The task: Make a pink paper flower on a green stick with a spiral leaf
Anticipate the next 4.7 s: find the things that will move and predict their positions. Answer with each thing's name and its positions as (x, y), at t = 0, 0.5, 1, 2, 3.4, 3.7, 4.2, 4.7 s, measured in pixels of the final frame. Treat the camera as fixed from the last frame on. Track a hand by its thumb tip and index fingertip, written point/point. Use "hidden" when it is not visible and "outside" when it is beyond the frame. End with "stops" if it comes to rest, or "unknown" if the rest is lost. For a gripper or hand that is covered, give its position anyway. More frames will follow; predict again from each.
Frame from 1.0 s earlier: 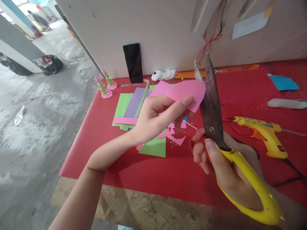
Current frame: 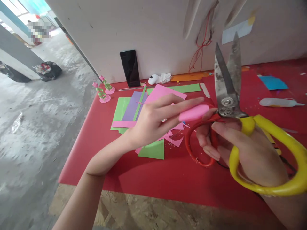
scissors with yellow and red handles: (230, 113) (239, 114) (237, 118) (203, 141) (207, 140) (203, 141) stops
rounded pink paper petal: (194, 113) (202, 129) (184, 110) (171, 101) (169, 100) (171, 102) stops
left hand: (184, 111)/(203, 114) (200, 121)/(193, 138) (196, 119)/(191, 136) (184, 103)/(183, 123) (185, 103)/(178, 125) (185, 104)/(185, 126) (187, 105)/(173, 129) (187, 105)/(177, 129)
right hand: (205, 120)/(204, 143) (200, 128)/(206, 131) (206, 125)/(202, 131) (187, 138)/(177, 137) (189, 138)/(183, 140) (184, 139)/(179, 140) (185, 139)/(178, 142) (189, 140)/(188, 155)

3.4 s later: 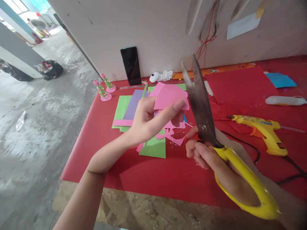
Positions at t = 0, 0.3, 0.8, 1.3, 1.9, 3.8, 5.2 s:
rounded pink paper petal: (172, 98) (174, 100) (171, 100) (173, 101) (175, 95) (178, 96) (172, 102)
left hand: (189, 101)/(180, 124) (188, 102)/(188, 125) (191, 103)/(175, 128) (190, 103)/(179, 128) (194, 101)/(176, 125) (189, 97)/(170, 122) (183, 109)/(157, 124)
right hand: (192, 138)/(185, 140) (186, 138)/(181, 139) (187, 138)/(180, 141) (191, 139)/(191, 154) (193, 140)/(189, 145) (191, 135)/(183, 138) (188, 135)/(191, 141)

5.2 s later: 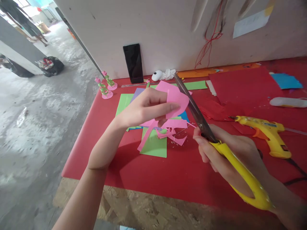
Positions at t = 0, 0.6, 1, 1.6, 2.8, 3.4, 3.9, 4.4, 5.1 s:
scissors with yellow and red handles: (210, 136) (234, 116) (244, 120) (237, 123) (261, 117) (244, 122) (204, 139) stops
rounded pink paper petal: (177, 101) (202, 121) (209, 120) (202, 125) (217, 130) (203, 121) (177, 89) (181, 97) (180, 97)
left hand: (188, 108)/(161, 123) (189, 121)/(214, 106) (211, 133)/(234, 103) (216, 140)/(194, 151) (225, 141)/(199, 147) (212, 127)/(192, 147) (194, 88)/(188, 119) (206, 102)/(189, 131) (198, 104)/(191, 132)
right hand: (192, 135)/(195, 141) (203, 122)/(231, 161) (206, 125)/(227, 150) (202, 129)/(216, 148) (213, 123)/(217, 119) (213, 127)/(212, 143) (186, 141)/(179, 136) (188, 134)/(180, 134) unknown

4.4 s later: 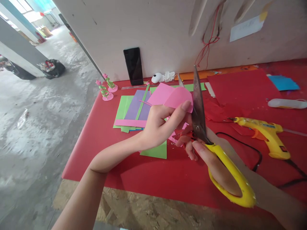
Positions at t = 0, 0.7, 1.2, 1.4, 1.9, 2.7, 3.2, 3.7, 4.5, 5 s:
scissors with yellow and red handles: (203, 138) (202, 139) (200, 140) (200, 140) (202, 141) (204, 142) (203, 142) (214, 133) (237, 116) (268, 113)
rounded pink paper petal: (179, 99) (178, 100) (171, 93) (173, 94) (173, 96) (175, 98) (175, 99) (172, 93) (196, 137) (203, 135)
left hand: (203, 104)/(188, 132) (195, 106)/(190, 133) (183, 92)/(182, 124) (187, 94)/(183, 127) (187, 99)/(181, 130) (190, 101)/(183, 131) (189, 97)/(182, 131) (181, 93)/(172, 128) (190, 116)/(195, 121) (213, 122)/(193, 140)

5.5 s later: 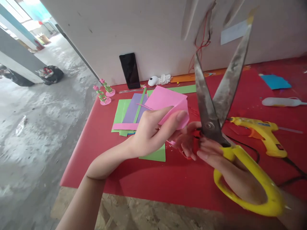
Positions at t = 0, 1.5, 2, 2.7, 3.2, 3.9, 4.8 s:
scissors with yellow and red handles: hidden (211, 140) (203, 143) (202, 143) (199, 144) (200, 144) (202, 144)
left hand: (186, 113)/(175, 137) (190, 107)/(176, 133) (195, 116)/(181, 136) (192, 119)/(181, 144) (186, 116)/(176, 144) (192, 121)/(175, 143) (185, 120)/(166, 141)

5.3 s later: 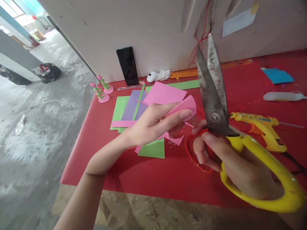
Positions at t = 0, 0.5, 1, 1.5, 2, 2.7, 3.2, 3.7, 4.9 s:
scissors with yellow and red handles: (221, 128) (246, 123) (237, 120) (202, 139) stops
rounded pink paper petal: (184, 109) (204, 124) (192, 118) (175, 101) (178, 103) (172, 103) (174, 104) (176, 104) (167, 103)
left hand: (192, 113)/(188, 132) (201, 136)/(211, 115) (201, 124)/(190, 142) (187, 103)/(184, 130) (192, 107)/(180, 132) (181, 108)/(173, 129) (184, 109)/(172, 132) (187, 110)/(176, 134) (184, 108)/(151, 126)
right hand: (200, 129)/(192, 144) (202, 125)/(208, 137) (204, 125)/(205, 151) (186, 136)/(176, 136) (190, 134)/(182, 138) (182, 138)/(172, 135) (184, 135)/(179, 141) (185, 137)/(183, 145) (190, 140)/(184, 148)

